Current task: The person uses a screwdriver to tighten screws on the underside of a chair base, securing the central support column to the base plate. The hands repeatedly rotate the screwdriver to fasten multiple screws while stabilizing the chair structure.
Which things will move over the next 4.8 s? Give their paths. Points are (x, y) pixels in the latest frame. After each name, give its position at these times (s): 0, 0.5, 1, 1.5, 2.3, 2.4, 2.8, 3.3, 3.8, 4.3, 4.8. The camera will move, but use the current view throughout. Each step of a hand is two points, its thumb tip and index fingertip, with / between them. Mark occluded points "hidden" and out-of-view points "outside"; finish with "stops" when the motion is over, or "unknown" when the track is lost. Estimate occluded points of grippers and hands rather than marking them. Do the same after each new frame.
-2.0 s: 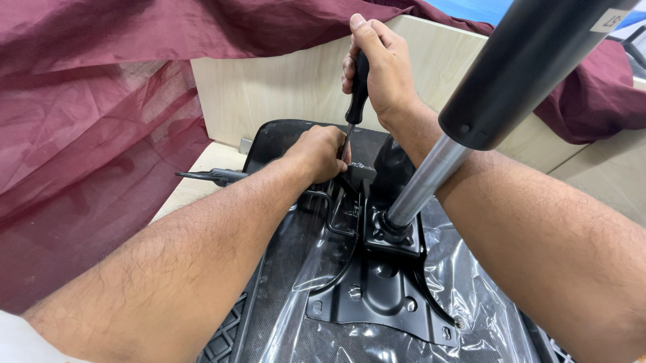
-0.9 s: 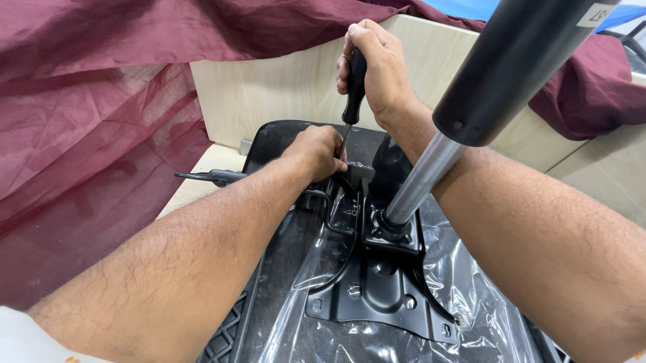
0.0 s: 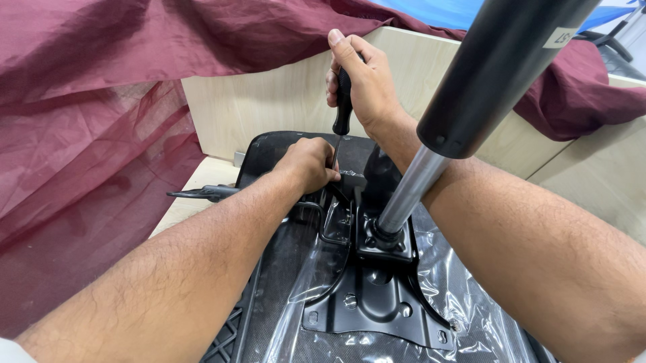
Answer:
left hand: (339, 179)/(332, 178) (351, 169)/(334, 175) (349, 160)/(338, 168) (350, 161)/(340, 170) (345, 175)/(339, 174) (343, 178)/(336, 176) (340, 182)/(333, 178) (341, 182)/(333, 179) (344, 178)/(332, 176) stops
right hand: (337, 33)/(339, 67) (329, 38)/(326, 31) (334, 47)/outside (334, 41)/(325, 37) (331, 37)/(327, 64) (329, 39)/(328, 66) (329, 40)/(330, 67) (339, 48)/(329, 64) (335, 38)/(327, 52) (321, 51)/(325, 60) (336, 46)/(341, 54)

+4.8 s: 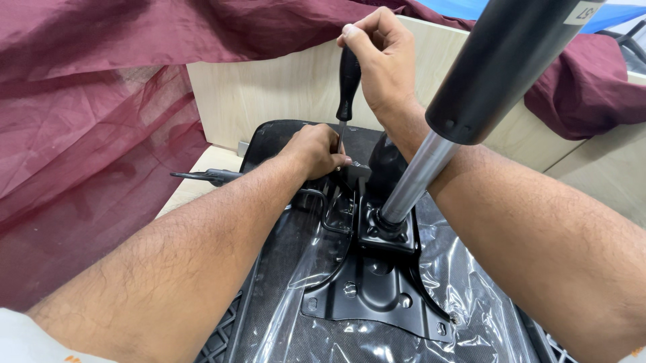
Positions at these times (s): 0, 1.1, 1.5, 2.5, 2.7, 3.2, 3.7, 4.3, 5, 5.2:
left hand: (351, 163)/(339, 162) (347, 171)/(337, 166) (346, 170)/(338, 167) (338, 169)/(340, 166) (339, 167)/(339, 164) (340, 165)/(339, 164) (343, 163)/(340, 162) stops
right hand: (347, 29)/(351, 38) (347, 34)/(341, 31) (353, 34)/(351, 28) (340, 37)/(346, 34) (358, 36)/(359, 35) (344, 43)/(351, 33) (347, 37)/(347, 35) (336, 42)/(344, 32) (343, 49)/(356, 26) (333, 41)/(339, 32)

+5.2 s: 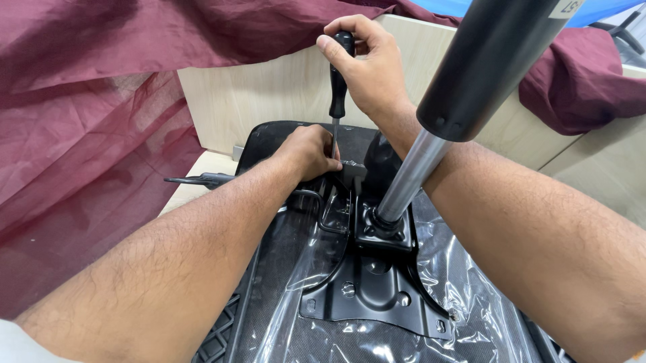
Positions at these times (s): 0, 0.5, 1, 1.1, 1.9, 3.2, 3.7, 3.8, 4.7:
right hand: (324, 44)/(329, 35) (328, 42)/(335, 31) (323, 44)/(333, 34) (327, 42)/(338, 32) (320, 48)/(331, 33) (337, 43)/(329, 38) (329, 37)/(323, 38) stops

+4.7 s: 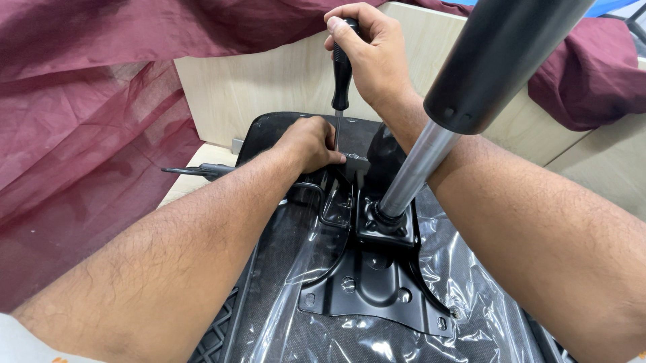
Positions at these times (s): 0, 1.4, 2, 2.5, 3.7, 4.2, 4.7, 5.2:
left hand: (344, 163)/(329, 157) (346, 162)/(329, 156) (346, 160)/(331, 152) (337, 157)/(334, 152) (343, 148)/(345, 145) (340, 144)/(341, 144) (336, 151)/(336, 149) (341, 151)/(336, 149)
right hand: (333, 22)/(326, 22) (331, 25)/(336, 17) (322, 32)/(334, 24) (322, 30)/(332, 23) (327, 33)/(341, 20) (330, 30)/(353, 19) (326, 33)/(350, 21) (331, 30)/(337, 26)

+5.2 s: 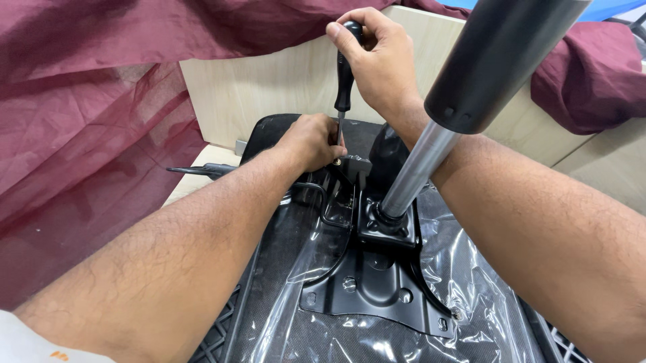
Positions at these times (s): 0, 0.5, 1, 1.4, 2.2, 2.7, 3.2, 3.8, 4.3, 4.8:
black-handled screwdriver: (344, 92) (346, 95) (356, 93) (357, 92) (360, 95) (361, 94) (353, 93) (354, 96) (345, 92) (347, 91)
right hand: (336, 33)/(342, 29) (342, 1)/(343, 46) (354, 19)/(360, 52) (356, 2)/(358, 50) (350, 13)/(362, 53) (352, 11)/(362, 53) (367, 7)/(356, 29) (363, 5)/(355, 48) (341, 24)/(341, 17) (334, 39)/(342, 20)

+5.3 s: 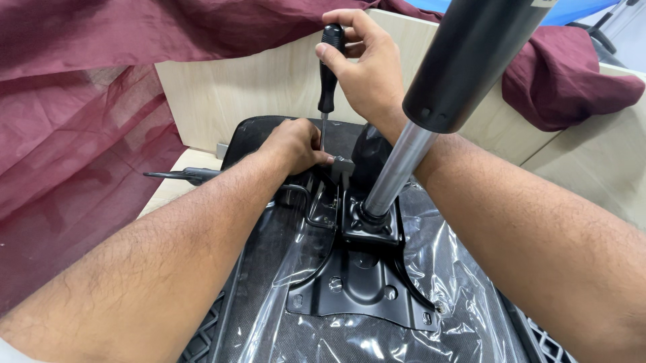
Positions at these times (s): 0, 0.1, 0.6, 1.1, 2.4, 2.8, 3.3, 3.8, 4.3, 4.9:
right hand: (320, 50)/(325, 21) (325, 47)/(325, 21) (315, 52)/(322, 26) (323, 46)/(323, 23) (311, 61)/(325, 20) (313, 59)/(326, 20) (311, 59)/(325, 20) (318, 53)/(329, 18) (321, 44)/(329, 26) (323, 45)/(328, 26)

